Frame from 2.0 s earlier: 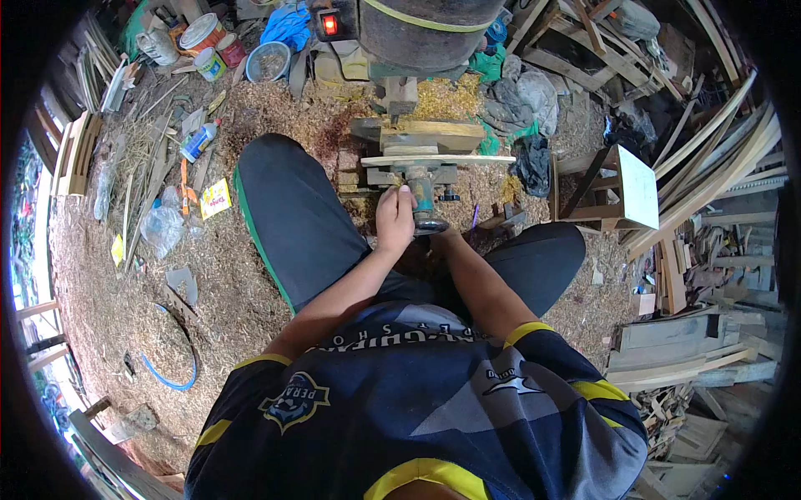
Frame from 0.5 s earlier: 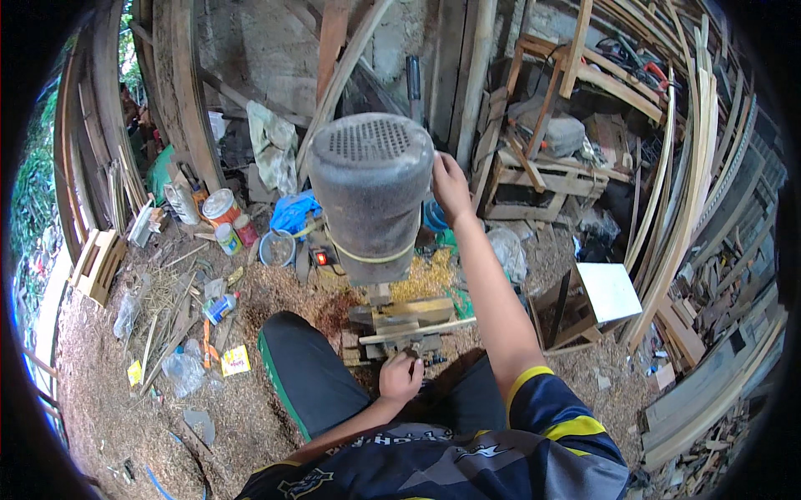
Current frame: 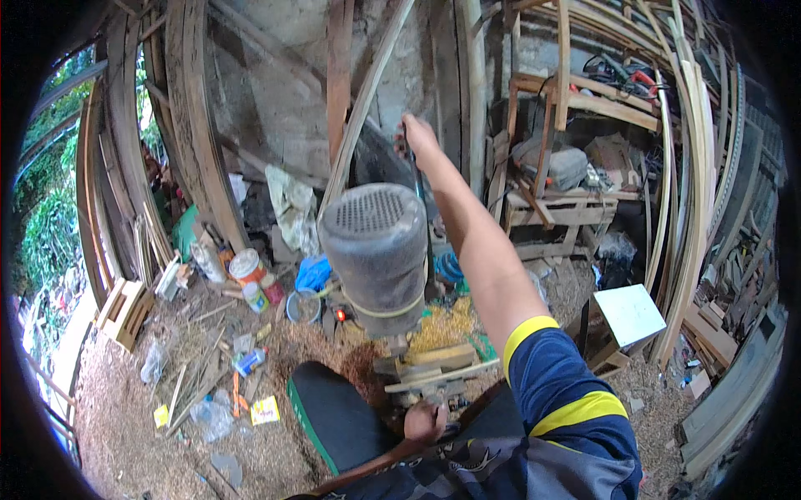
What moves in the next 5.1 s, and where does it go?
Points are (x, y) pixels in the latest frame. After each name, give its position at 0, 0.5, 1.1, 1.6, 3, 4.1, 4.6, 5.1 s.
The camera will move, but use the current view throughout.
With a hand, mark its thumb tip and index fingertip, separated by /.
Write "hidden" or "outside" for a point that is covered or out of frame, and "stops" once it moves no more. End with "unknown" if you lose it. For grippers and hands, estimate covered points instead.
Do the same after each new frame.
green feed lever with black grip: (411, 152) (424, 176) (452, 227) (450, 253) (445, 355) (456, 359) (471, 356) (465, 221)
right hand: (402, 116)/(398, 128) (406, 85)/(406, 106) (435, 126)/(419, 135) (482, 163)/(469, 209) (498, 343)/(474, 363) (482, 378)/(495, 386) (534, 333)/(477, 357) (468, 200)/(453, 202)

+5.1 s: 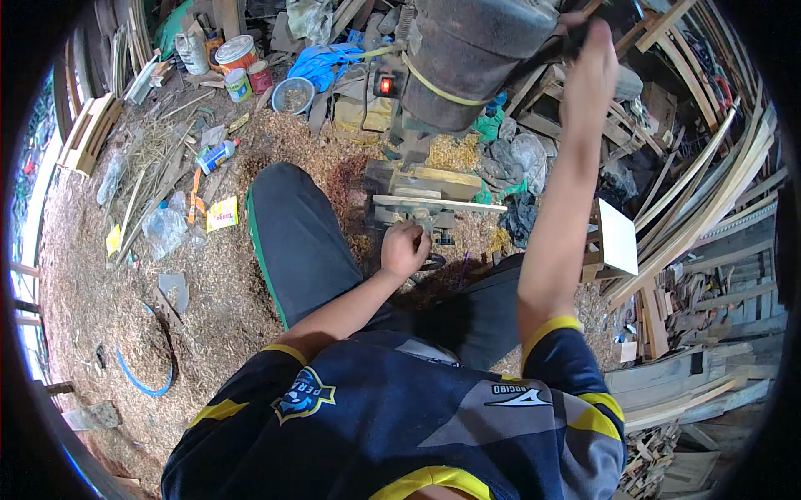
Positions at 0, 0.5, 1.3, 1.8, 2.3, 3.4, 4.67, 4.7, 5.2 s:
green feed lever with black grip: (559, 47) (542, 60) hidden hidden hidden outside (543, 156) (541, 154) (573, 180)
right hand: (596, 27)/(569, 21) (557, 53)/(551, 50) (416, 278)/(417, 272) (411, 274)/(414, 269) (409, 274)/(414, 273) (528, 113)/(521, 126) (668, 238)/(593, 235) (676, 223)/(592, 230) (572, 196)/(555, 188)

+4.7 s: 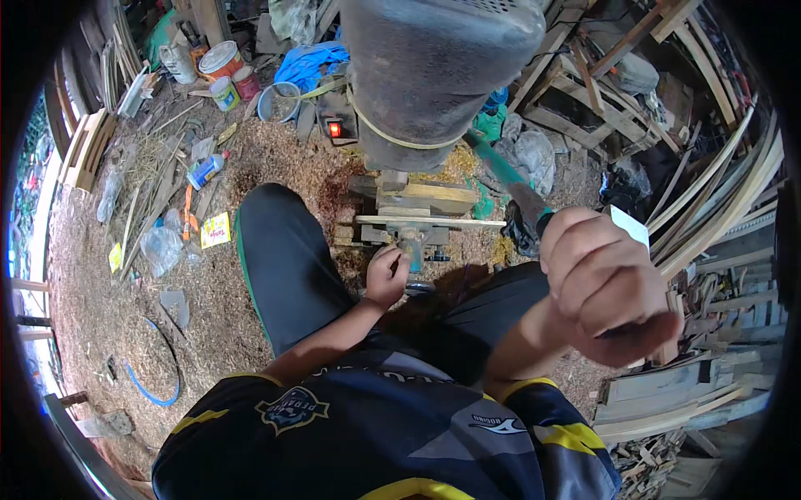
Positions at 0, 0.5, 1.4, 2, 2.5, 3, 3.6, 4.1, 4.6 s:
green feed lever with black grip: (532, 206) (571, 228) (556, 243) (559, 282) (524, 292) (502, 272) (608, 18) hidden hidden
black metal handwheel: (418, 287) (418, 287) (418, 287) (418, 287) (418, 287) (418, 287) hidden hidden (441, 286)
right hand: (692, 351)/(581, 336) (567, 272)/(551, 239) (545, 294)/(580, 293) (534, 323)/(547, 341) (500, 328)/(504, 346) (504, 317)/(526, 274) unknown

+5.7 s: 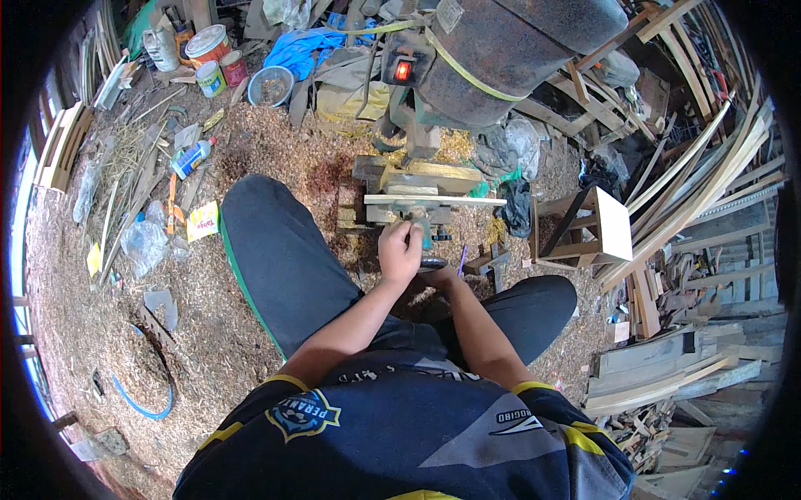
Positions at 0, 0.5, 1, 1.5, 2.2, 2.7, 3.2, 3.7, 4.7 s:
green feed lever with black grip: hidden outside outside (590, 170) (597, 185) (574, 210) (528, 243) (526, 234) hidden
left hand: (417, 225)/(412, 235) (438, 235)/(429, 240) (437, 245)/(427, 246) (436, 238)/(429, 240) (410, 233)/(410, 247) (421, 233)/(412, 250) (421, 233)/(414, 250) (413, 227)/(410, 242) (408, 221)/(409, 233)
right hand: (420, 273)/(424, 270) (531, 91)/(518, 99) outside (687, 248)/(690, 203) (644, 211)/(598, 153) (567, 236)/(591, 256) (524, 261)/(526, 291) (529, 260)/(528, 223) (550, 18)/(543, 18)

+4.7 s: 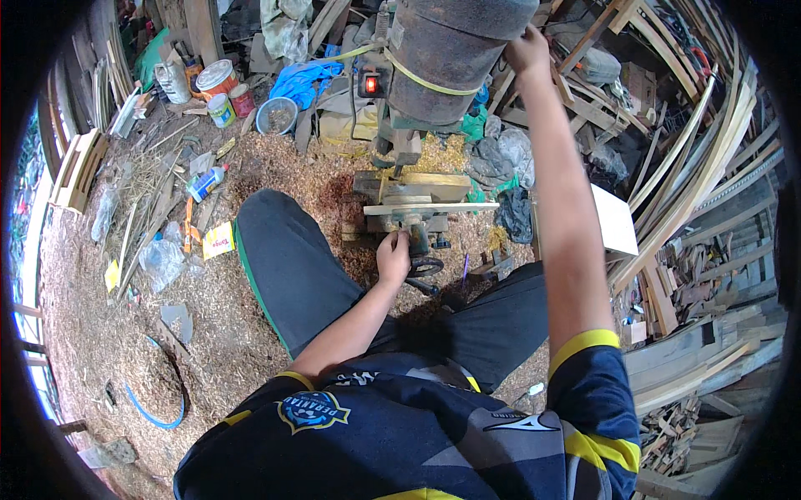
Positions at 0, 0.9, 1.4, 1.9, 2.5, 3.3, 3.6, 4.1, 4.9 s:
green feed lever with black grip: hidden hidden hidden outside outside (554, 137) (563, 139) (573, 151) (536, 246)
left hand: (406, 229)/(409, 242) (406, 231)/(408, 242) (409, 230)/(407, 240) (427, 237)/(422, 239) (424, 247)/(416, 251) (427, 244)/(421, 251) (408, 238)/(407, 250) (384, 239)/(405, 259) (391, 241)/(410, 260)
right hand: (510, 25)/(506, 26) (414, 285)/(418, 281) (421, 284)/(424, 281) (495, 155)/(492, 165) outside (638, 132)/(610, 166) (591, 128)/(553, 125) (571, 177)/(601, 175) (533, 291)/(542, 292)

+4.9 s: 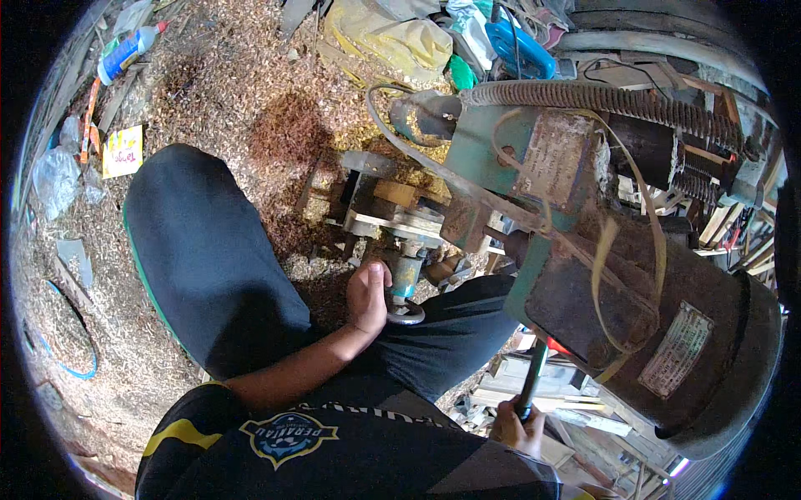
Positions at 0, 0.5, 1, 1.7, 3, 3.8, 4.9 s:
green feed lever with black grip: (532, 381) (525, 378) (668, 354) hidden hidden (760, 157) (626, 455)
black metal handwheel: (403, 311) (403, 311) (403, 311) (388, 304) (387, 285) (399, 306) (399, 306)
left hand: (373, 262)/(384, 283) (375, 249)/(379, 270) (389, 257)/(383, 266) (366, 279)/(361, 281) (381, 303)/(377, 298) (413, 288)/(408, 288) (415, 286)/(410, 282)
right hand: (505, 406)/(510, 408) (510, 405)/(525, 375) (671, 395)/(684, 346) (662, 236)/(659, 226) (387, 264)/(381, 263) (710, 209)/(694, 177) (617, 481)/(604, 467)

